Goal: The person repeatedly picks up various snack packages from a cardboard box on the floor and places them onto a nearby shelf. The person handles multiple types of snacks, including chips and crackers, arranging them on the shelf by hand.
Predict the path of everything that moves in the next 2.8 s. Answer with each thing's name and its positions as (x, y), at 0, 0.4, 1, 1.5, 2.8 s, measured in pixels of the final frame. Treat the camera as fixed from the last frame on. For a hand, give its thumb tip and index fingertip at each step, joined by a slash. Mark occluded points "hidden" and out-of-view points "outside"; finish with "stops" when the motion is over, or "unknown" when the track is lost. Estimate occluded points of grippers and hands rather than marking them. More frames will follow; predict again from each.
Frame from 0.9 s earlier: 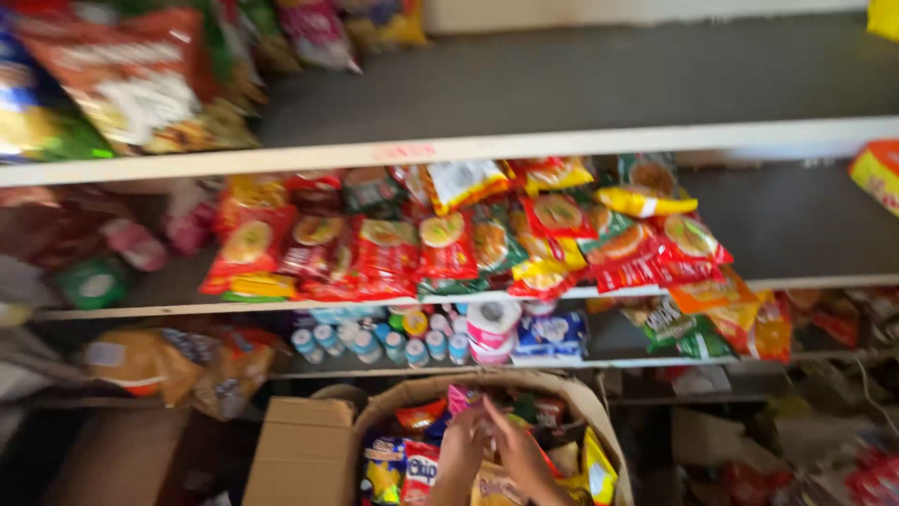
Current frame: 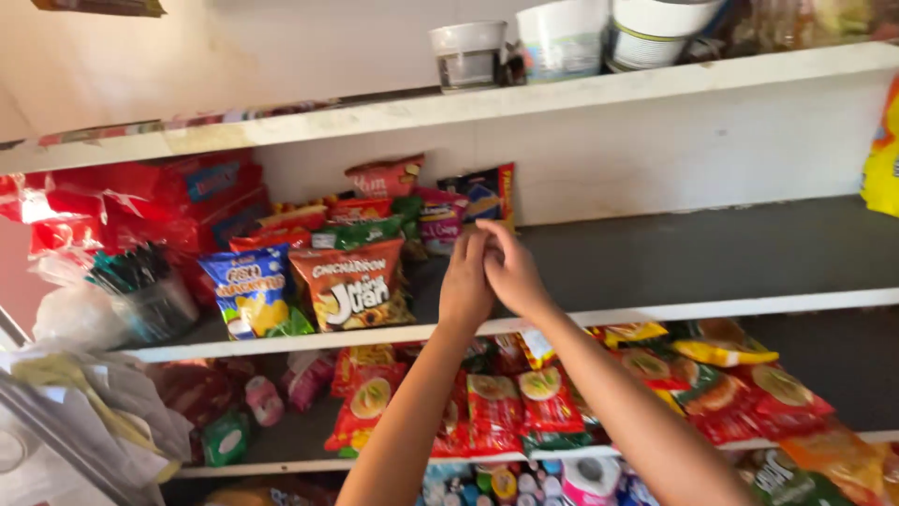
pink Magic Chips snack packet: (441, 221) (466, 204) (491, 215) (606, 422) outside
left hand: (488, 263)/(482, 231) (471, 227)/(464, 215) (471, 243)/(450, 225) (603, 452)/(573, 418) outside
right hand: (485, 251)/(480, 222) (462, 222)/(481, 197) (501, 229)/(513, 213) (633, 422)/(632, 406) outside

